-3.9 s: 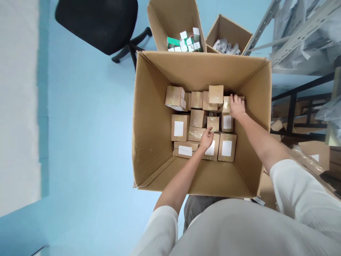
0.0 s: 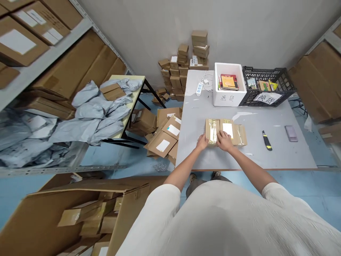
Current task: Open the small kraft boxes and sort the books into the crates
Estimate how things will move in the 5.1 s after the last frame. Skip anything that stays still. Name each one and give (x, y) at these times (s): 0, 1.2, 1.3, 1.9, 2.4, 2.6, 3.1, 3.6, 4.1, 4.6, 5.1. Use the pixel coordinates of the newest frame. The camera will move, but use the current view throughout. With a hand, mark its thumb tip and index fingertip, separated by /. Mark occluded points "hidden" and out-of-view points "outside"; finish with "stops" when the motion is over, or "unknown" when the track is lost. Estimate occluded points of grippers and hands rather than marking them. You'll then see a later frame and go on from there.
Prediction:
kraft box with white label: (212, 132) (194, 132) (192, 132) (187, 131) stops
kraft box with white label: (227, 131) (227, 131) (227, 131) (227, 131) (226, 130) (223, 130) (215, 131) (205, 131) stops
left hand: (208, 138)/(206, 131) (192, 144)/(194, 136) (190, 144)/(191, 136) (198, 141)/(199, 133) (227, 139)/(229, 131) (225, 139)/(223, 130) (209, 139)/(211, 133) (201, 143)/(200, 134) (204, 142)/(206, 133) (230, 141)/(232, 134) (243, 145)/(245, 138)
right hand: (217, 141)/(216, 134) (200, 142)/(199, 138) (197, 143)/(196, 138) (205, 139)/(205, 133) (232, 136)/(230, 131) (230, 134)/(227, 130) (220, 139)/(219, 134) (213, 140)/(209, 132) (216, 140)/(215, 133) (237, 138)/(237, 132) (249, 138)/(247, 136)

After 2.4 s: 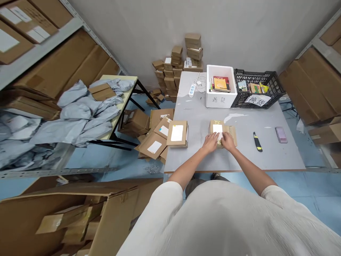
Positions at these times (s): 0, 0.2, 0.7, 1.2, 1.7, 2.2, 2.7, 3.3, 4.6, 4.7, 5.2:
kraft box with white label: (217, 132) (214, 131) (206, 133) (196, 133) stops
small taped kraft box: (231, 134) (231, 134) (231, 134) (231, 134) (231, 134) (229, 135) (237, 135) (237, 135) (241, 135) (241, 137) (240, 138)
left hand: (217, 141)/(219, 133) (215, 141)/(214, 132) (199, 141)/(201, 135) (191, 145)/(191, 136) (194, 144)/(196, 135) (220, 143)/(223, 136) (233, 147)/(235, 140) (232, 145)/(235, 142) (233, 138)/(232, 136) (233, 138)/(232, 134) (232, 138)/(229, 132)
right hand: (223, 138)/(221, 133) (220, 136)/(217, 132) (211, 141)/(210, 135) (204, 142)/(200, 133) (207, 141)/(206, 134) (228, 140)/(228, 134) (240, 140)/(238, 137) (243, 142)/(241, 135) (246, 136)/(246, 130) (246, 138)/(246, 131) (247, 140)/(243, 131)

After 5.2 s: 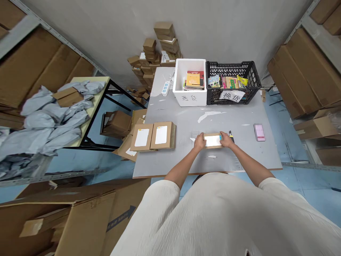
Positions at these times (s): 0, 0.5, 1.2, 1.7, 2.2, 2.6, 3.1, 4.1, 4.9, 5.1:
small taped kraft box: (213, 140) (213, 134) (213, 139) (213, 132) (212, 138) (212, 139) (213, 133) (212, 132) (204, 131) (211, 130)
left hand: (205, 141)/(203, 134) (205, 136)/(204, 136) (206, 142)/(204, 132) (205, 136)/(204, 132) (204, 143)/(201, 134) (205, 146)/(203, 132) (205, 141)/(206, 134) (211, 140)/(214, 134) (198, 138)/(201, 131) (204, 137)/(208, 129)
right hand: (221, 142)/(219, 132) (222, 134)/(223, 133) (221, 140)/(223, 131) (220, 135)/(222, 132) (221, 141)/(222, 134) (221, 144)/(221, 130) (222, 136)/(223, 133) (221, 135)/(221, 130) (211, 135)/(210, 130) (218, 134)/(217, 128)

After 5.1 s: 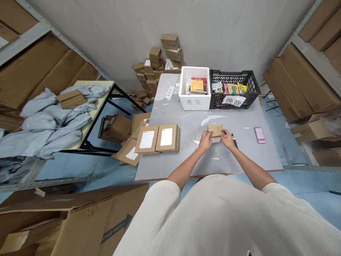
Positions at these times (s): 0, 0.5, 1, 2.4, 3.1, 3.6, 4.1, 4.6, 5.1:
small taped kraft box: (215, 132) (215, 132) (207, 134) (217, 138) (219, 137) stops
black and yellow utility knife: (234, 141) (234, 141) (234, 141) (235, 140) (241, 129) (220, 134) (219, 135) (221, 134) (229, 134)
left hand: (209, 138)/(213, 131) (218, 137)/(218, 132) (198, 134)/(198, 133) (210, 141)/(206, 136) (211, 141)/(210, 134) (212, 141)/(211, 132) stops
right hand: (221, 136)/(221, 130) (223, 133)/(220, 130) (214, 140)/(214, 138) (233, 147)/(236, 144) (241, 133)/(240, 133) (222, 136)/(222, 136) (222, 135)/(222, 136) (224, 135)/(223, 136) (233, 135)/(232, 136)

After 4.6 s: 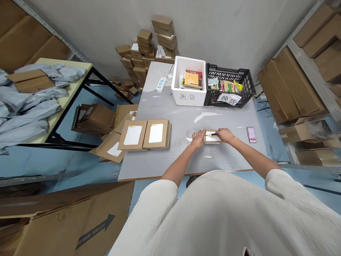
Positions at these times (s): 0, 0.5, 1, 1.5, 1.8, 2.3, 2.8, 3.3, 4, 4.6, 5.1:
small taped kraft box: (212, 137) (214, 137) (214, 137) (212, 137) (209, 137) (205, 137) stops
black and yellow utility knife: (215, 134) (223, 134) (231, 136) (231, 137) (229, 138) (224, 138) (227, 142) (226, 144) (226, 142) (225, 139) (224, 142)
left hand: (203, 141)/(207, 130) (203, 141)/(207, 131) (204, 142)/(210, 135) (214, 142)/(216, 138) (210, 142)/(214, 139) (207, 143)/(210, 139) (207, 143)/(211, 139) (207, 143)/(211, 140) (211, 144)/(214, 138) (213, 143)/(214, 137) (210, 138)/(213, 134)
right hand: (217, 135)/(217, 135) (227, 135)/(226, 136) (236, 137)/(234, 137) (235, 139)/(232, 139) (232, 140)/(229, 140) (224, 141)/(223, 142) (223, 144)/(226, 145) (222, 144)/(225, 145) (221, 142)/(225, 145) (223, 140)/(226, 143) (225, 145)/(223, 141)

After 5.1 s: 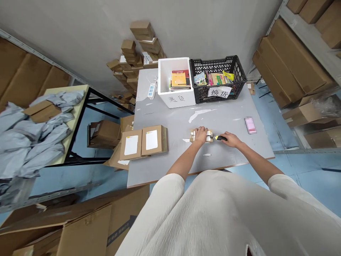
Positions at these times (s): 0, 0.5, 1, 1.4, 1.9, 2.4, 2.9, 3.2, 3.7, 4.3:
black and yellow utility knife: (220, 138) (219, 137) (222, 132) (208, 129) (209, 135) (213, 128) (215, 135) (216, 135) (219, 136) (216, 135)
left hand: (205, 135)/(208, 131) (205, 135)/(208, 128) (206, 137)/(207, 128) (200, 140)/(201, 136) (201, 139)/(201, 136) (207, 147)/(206, 133) (205, 143)/(207, 137) stops
right hand: (222, 141)/(219, 136) (221, 139)/(219, 135) (224, 135)/(224, 131) (209, 132)/(208, 131) (209, 138)/(209, 138) (212, 128)/(213, 128) (213, 133)/(213, 135) (217, 134)/(217, 138) (221, 138)/(220, 138) (218, 137)/(219, 138)

